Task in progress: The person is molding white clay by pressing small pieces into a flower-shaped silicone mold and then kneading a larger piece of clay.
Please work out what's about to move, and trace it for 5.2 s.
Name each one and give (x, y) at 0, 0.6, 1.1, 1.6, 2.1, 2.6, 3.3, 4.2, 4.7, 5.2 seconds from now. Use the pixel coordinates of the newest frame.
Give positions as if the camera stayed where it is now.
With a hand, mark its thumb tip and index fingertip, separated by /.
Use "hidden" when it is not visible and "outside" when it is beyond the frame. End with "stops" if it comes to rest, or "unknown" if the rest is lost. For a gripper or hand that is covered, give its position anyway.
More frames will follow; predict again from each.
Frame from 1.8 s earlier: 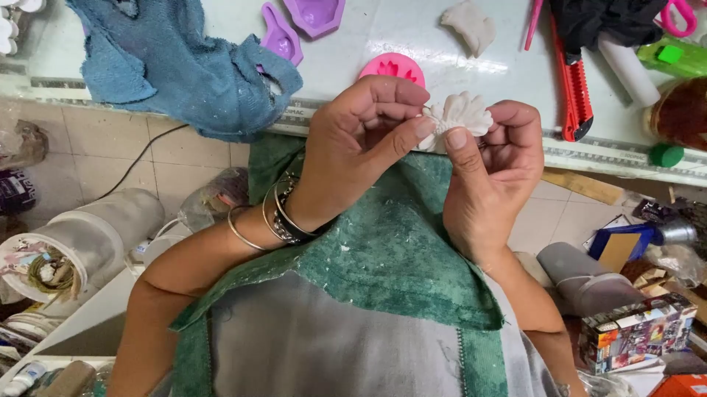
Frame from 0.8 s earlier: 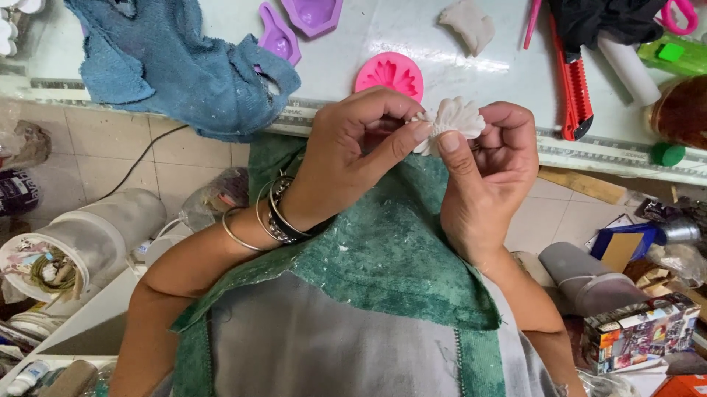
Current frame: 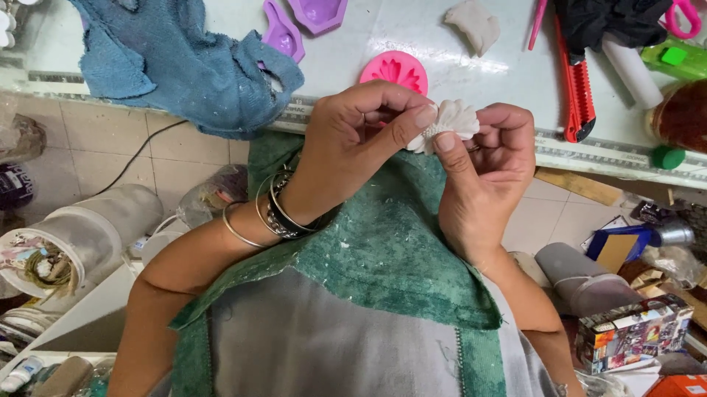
white clay flower: (444, 125) (457, 116) (454, 113) (439, 112) (437, 112) (440, 117) (436, 120) (455, 122) (450, 130) (449, 129)
left hand: (427, 117)/(429, 122) (433, 140)/(428, 88) (425, 129)/(426, 88) (428, 128)/(431, 79) (431, 127)/(430, 82) (430, 133)/(433, 91) (429, 132)/(428, 86) (419, 119)/(435, 96) (430, 124)/(432, 128) (424, 121)/(438, 116)
right hand: (443, 134)/(478, 123) (467, 127)/(500, 116) (456, 132)/(488, 112) (457, 139)/(473, 115) (467, 132)/(465, 125) (468, 135)/(474, 123) (473, 140)/(481, 133) (473, 136)/(472, 123) (455, 138)/(467, 129) (459, 138)/(470, 126)

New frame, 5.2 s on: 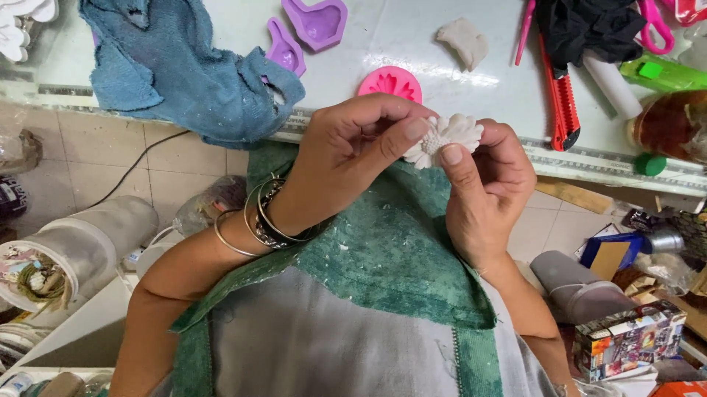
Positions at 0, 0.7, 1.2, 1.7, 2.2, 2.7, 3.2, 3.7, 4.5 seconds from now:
white clay flower: (443, 139) (442, 132) (429, 145) (430, 135) (432, 138) (418, 133) (428, 128) (434, 129) (437, 135)
left hand: (420, 131)/(432, 127) (430, 148)/(429, 99) (425, 160)/(429, 127) (426, 148)/(417, 108) (430, 154)/(420, 114) (410, 138)/(429, 115) (414, 131)/(420, 121) (431, 154)/(436, 114) (426, 154)/(444, 123)
right hand: (452, 147)/(462, 136) (445, 149)/(462, 135) (459, 144)/(456, 136) (472, 145)/(461, 133) (456, 141)/(458, 144) (419, 182)/(466, 156) (443, 155)/(447, 142) (447, 139)/(464, 134) (462, 151)/(453, 141)

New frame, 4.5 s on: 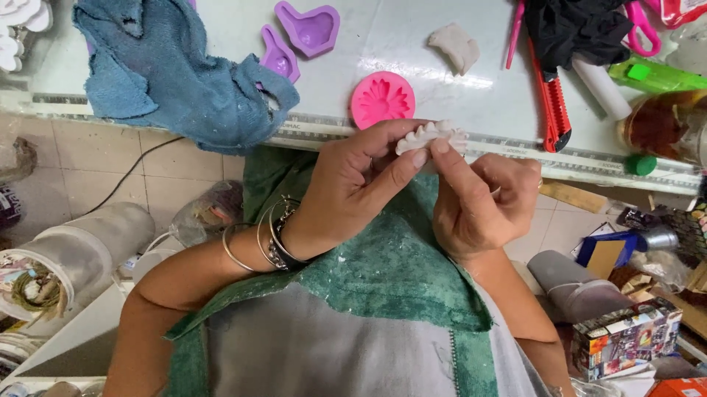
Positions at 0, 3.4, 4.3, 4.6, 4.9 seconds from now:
white clay flower: (431, 139) (348, 100) (394, 138) (393, 143) (396, 145)
left hand: (420, 157)/(438, 127) (345, 138)/(338, 60) (386, 173)/(391, 98) (388, 178)/(396, 104) (389, 178)/(398, 108)

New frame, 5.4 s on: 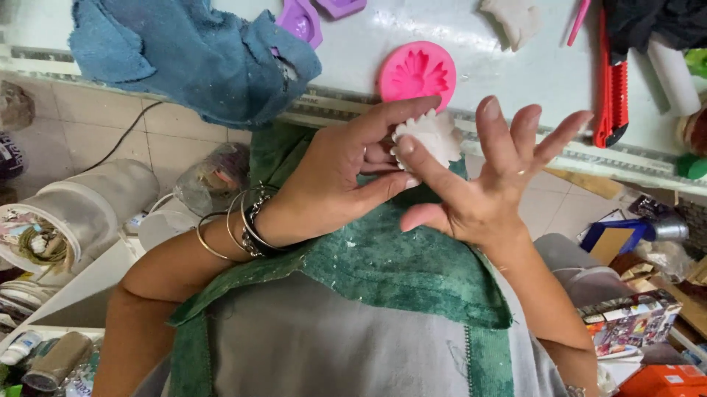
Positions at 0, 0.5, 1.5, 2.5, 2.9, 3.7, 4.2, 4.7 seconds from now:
white clay flower: (428, 141) (427, 134) (442, 145) (435, 165) (438, 171) (434, 172) (439, 165) (441, 150)
left hand: (415, 180)/(433, 100) (415, 175)/(433, 97) (418, 179)/(435, 99) (427, 174)/(445, 143) (425, 178)/(446, 149) (428, 179)/(445, 143) (425, 175)/(448, 139) (419, 157)/(439, 125)
right hand: (395, 229)/(398, 141) (405, 220)/(409, 156) (467, 207)/(478, 125) (423, 243)/(429, 154) (424, 247)/(422, 164) (433, 252)/(449, 161) (432, 248)/(431, 168) (451, 234)/(469, 150)

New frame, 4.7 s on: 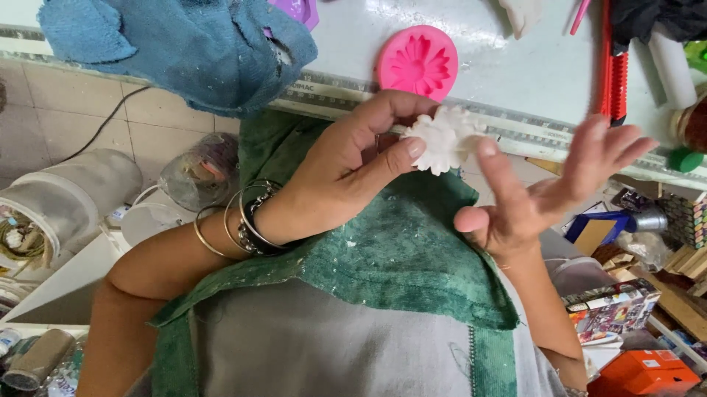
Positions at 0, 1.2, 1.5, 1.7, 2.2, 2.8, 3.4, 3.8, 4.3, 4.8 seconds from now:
white clay flower: (443, 140) (447, 113) (446, 103) (459, 107) (459, 134) (458, 156) (460, 151) (461, 147) (468, 139) (463, 141)
left hand: (420, 148)/(440, 114) (429, 140)/(454, 90) (420, 134)/(448, 76) (399, 131)/(448, 72) (446, 158)/(426, 97) (452, 165)/(452, 140) (449, 168)/(438, 139) (454, 170)/(441, 142) (444, 151)/(441, 137) (452, 147)/(445, 142)
right hand: (449, 228)/(467, 141) (429, 219)/(455, 114) (459, 183)/(491, 125) (412, 158)/(466, 119) (511, 151)/(493, 138) (484, 172)/(506, 157) (487, 173)/(511, 149) (497, 157)/(499, 147) (496, 150)/(499, 141) (489, 149)/(492, 145)

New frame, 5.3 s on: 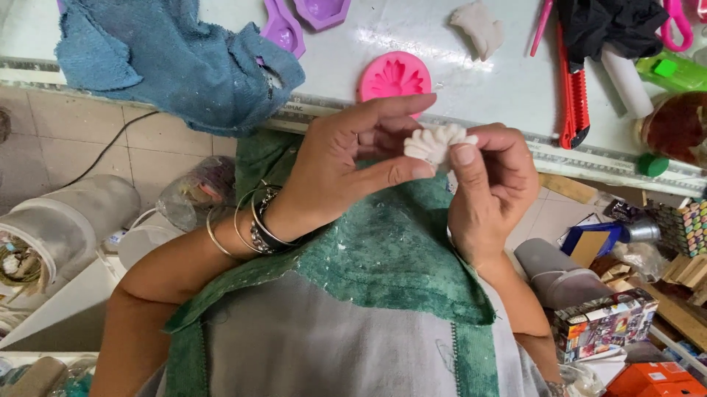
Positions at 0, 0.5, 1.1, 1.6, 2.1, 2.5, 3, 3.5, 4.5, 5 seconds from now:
white clay flower: (439, 144) (442, 146) (439, 142) (442, 141) (427, 133) (424, 140) (423, 141) (416, 130) (422, 154) (426, 143)
left hand: (427, 170)/(433, 106) (423, 165)/(429, 134) (418, 152)/(422, 132) (414, 143)/(446, 122) (412, 147)/(436, 112) (409, 156)/(432, 112) (411, 155)/(433, 112) (385, 126)/(419, 99) (409, 166)/(438, 124) (397, 141)/(431, 117)
right hand: (464, 147)/(466, 146) (455, 147)/(458, 142) (429, 158)/(447, 140) (432, 158)/(439, 154) (410, 181)/(459, 107) (414, 206)/(442, 149) (428, 213)/(446, 153) (435, 186)/(450, 148) (424, 225)/(445, 143) (394, 232)/(410, 170)

